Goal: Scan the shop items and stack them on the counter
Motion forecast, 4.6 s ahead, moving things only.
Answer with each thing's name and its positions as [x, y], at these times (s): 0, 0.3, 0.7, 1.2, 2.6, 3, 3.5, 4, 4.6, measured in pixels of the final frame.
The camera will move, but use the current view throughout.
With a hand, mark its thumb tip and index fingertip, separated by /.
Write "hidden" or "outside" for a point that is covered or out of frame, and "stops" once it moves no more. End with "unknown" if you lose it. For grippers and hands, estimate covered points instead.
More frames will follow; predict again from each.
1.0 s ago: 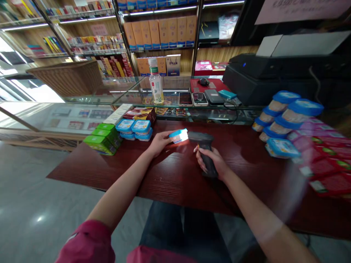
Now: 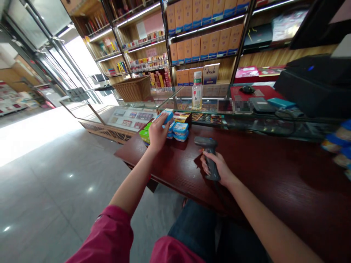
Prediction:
black handheld barcode scanner: [209, 153] [212, 153] [249, 151] outside [238, 156] [236, 156] [237, 159] [259, 155] outside
rectangular blue-lidded tub: [349, 174] [349, 174] [349, 174] [349, 174] [202, 136] [190, 129] [181, 121] stops
left hand: [171, 122]/[171, 114] [173, 123]/[175, 118] [182, 120]/[183, 108] outside [197, 136]/[197, 132] [189, 129]/[188, 124] [185, 126]/[187, 121] [188, 127]/[188, 120] outside
right hand: [203, 152]/[201, 152] [207, 151]/[203, 152] [241, 147]/[239, 146] outside [229, 154]/[227, 154] [228, 155]/[225, 155] [227, 156]/[225, 156] [250, 153]/[248, 151] outside

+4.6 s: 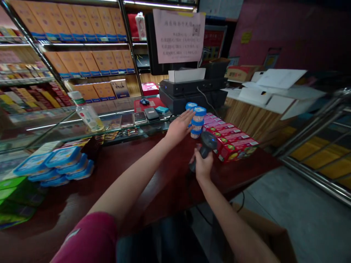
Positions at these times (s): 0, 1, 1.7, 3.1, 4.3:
black handheld barcode scanner: [205, 148] [156, 163] [139, 171] [190, 153] [160, 166]
round blue-lidded cup: [199, 114] [130, 152] [121, 158] [45, 196] [45, 196]
round blue-lidded cup: [197, 125] [197, 125] [197, 125] [197, 125] [136, 151]
left hand: [193, 127]/[198, 113] [127, 156]/[127, 147] [116, 164]/[116, 153] [150, 163]/[155, 146] [130, 156]/[134, 146]
right hand: [195, 148]/[200, 146] [149, 167]/[149, 164] [130, 175]/[134, 173] [178, 158]/[184, 147] [152, 172]/[152, 165]

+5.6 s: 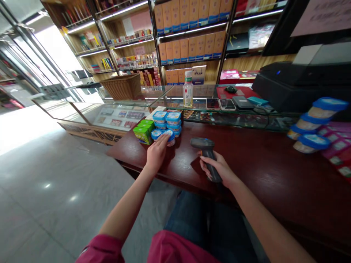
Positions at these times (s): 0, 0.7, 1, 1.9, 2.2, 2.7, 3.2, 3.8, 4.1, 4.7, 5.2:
black handheld barcode scanner: [207, 154] [212, 149] [251, 148] outside [317, 166] [250, 154] [245, 156] [240, 155] [205, 148] [200, 148] [263, 150]
round blue-lidded cup: [169, 138] [156, 128] stops
round blue-lidded cup: [309, 144] [309, 144] [309, 144] [305, 142] [255, 140] [215, 137] [217, 138] [212, 136] [167, 117] [153, 119] [153, 118]
left hand: [165, 143]/[172, 135] [158, 131]/[161, 124] [172, 128]/[174, 118] [298, 144]/[316, 138] [253, 141]/[253, 134] [213, 139]/[213, 133] [212, 140]/[215, 132] [207, 139]/[213, 132] [164, 123]/[168, 114] [151, 121]/[158, 114] [190, 124]/[193, 111]
right hand: [200, 156]/[200, 154] [207, 150]/[206, 147] [241, 150]/[242, 145] [345, 166]/[343, 167] [307, 164]/[297, 161] [243, 155]/[238, 152] [239, 159]/[236, 155] [234, 158]/[230, 154] [201, 152]/[199, 148] [195, 149]/[194, 147] [257, 154]/[251, 147]

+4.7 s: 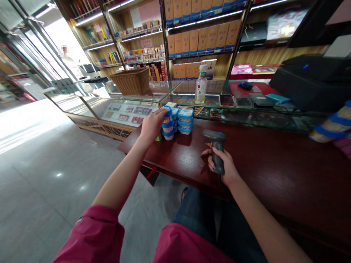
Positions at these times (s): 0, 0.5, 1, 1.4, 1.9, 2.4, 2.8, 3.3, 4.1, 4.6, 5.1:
black handheld barcode scanner: [217, 147] [287, 153] outside outside [312, 165] [261, 158] [263, 159] [225, 152] [281, 149] [332, 153] outside
round blue-lidded cup: [347, 111] [347, 111] [347, 111] outside [264, 127] [225, 135] [224, 135] [187, 139] [181, 136] stops
round blue-lidded cup: [333, 126] [333, 126] [333, 126] [333, 126] [333, 126] [333, 126] [333, 126] [333, 126] [333, 126] [333, 126] [339, 121]
left hand: [165, 118]/[172, 110] [207, 121]/[211, 108] outside outside [259, 127]/[262, 120] [221, 135]/[221, 130] [219, 135]/[221, 130] [187, 142]/[191, 136] [211, 147]/[221, 137] [326, 131]/outside [327, 122]/[343, 113]
right hand: [212, 148]/[209, 146] [280, 156]/[273, 148] outside outside [309, 171]/[296, 161] [257, 165]/[253, 160] [257, 165]/[253, 159] [220, 157]/[220, 157] [270, 151]/[271, 149] unknown

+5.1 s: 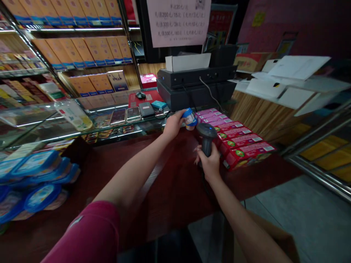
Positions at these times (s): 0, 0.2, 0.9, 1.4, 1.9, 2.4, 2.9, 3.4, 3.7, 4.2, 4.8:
black handheld barcode scanner: [207, 139] [193, 149] [133, 181] [123, 195] [97, 210] [157, 168] [210, 135] [206, 134] [196, 143] [129, 169] [131, 172]
round blue-lidded cup: [189, 117] [168, 134] [115, 164] [74, 182] [23, 197] [27, 195] stops
round blue-lidded cup: [191, 126] [191, 126] [191, 126] [191, 126] [191, 126] [191, 126] [191, 126] [189, 124] [158, 143] [106, 160] [112, 162]
left hand: [183, 119]/[187, 111] [161, 136]/[163, 127] [110, 171]/[110, 159] [64, 197]/[69, 178] [19, 208]/[26, 189] [24, 205]/[24, 184] [176, 141]/[181, 128] [186, 128]/[188, 122] [153, 148]/[154, 141] [95, 168]/[94, 158] [98, 173]/[103, 161]
right hand: [195, 148]/[201, 144] [186, 159]/[188, 151] [125, 198]/[130, 184] [110, 216]/[119, 193] [81, 236]/[96, 208] [150, 179]/[154, 170] [199, 143]/[203, 139] [198, 142]/[201, 137] [188, 149]/[190, 144] [122, 180]/[125, 170] [124, 182]/[127, 172]

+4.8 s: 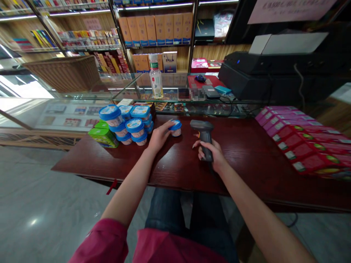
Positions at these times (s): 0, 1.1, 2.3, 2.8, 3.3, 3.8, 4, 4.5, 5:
black handheld barcode scanner: [205, 137] [200, 139] [201, 140] [286, 178] outside [297, 183] [229, 145] [211, 140] [211, 140]
round blue-lidded cup: [175, 128] [174, 127] [132, 115] [131, 118] stops
red snack box: [328, 167] hidden hidden hidden [329, 163] [216, 138] [188, 126] [186, 125] [184, 126]
left hand: [170, 131]/[175, 124] [170, 129]/[171, 122] [129, 121]/[132, 112] [225, 145]/[241, 130] [334, 172]/[347, 161] [204, 143]/[214, 134] [177, 132]/[184, 123] [173, 130]/[179, 121] [171, 126]/[178, 118]
right hand: [200, 142]/[197, 136] [196, 146]/[194, 141] [195, 147]/[195, 142] [265, 181]/[270, 179] outside [288, 191]/[279, 178] [230, 154]/[222, 147] [210, 148]/[207, 142] [210, 148]/[208, 145]

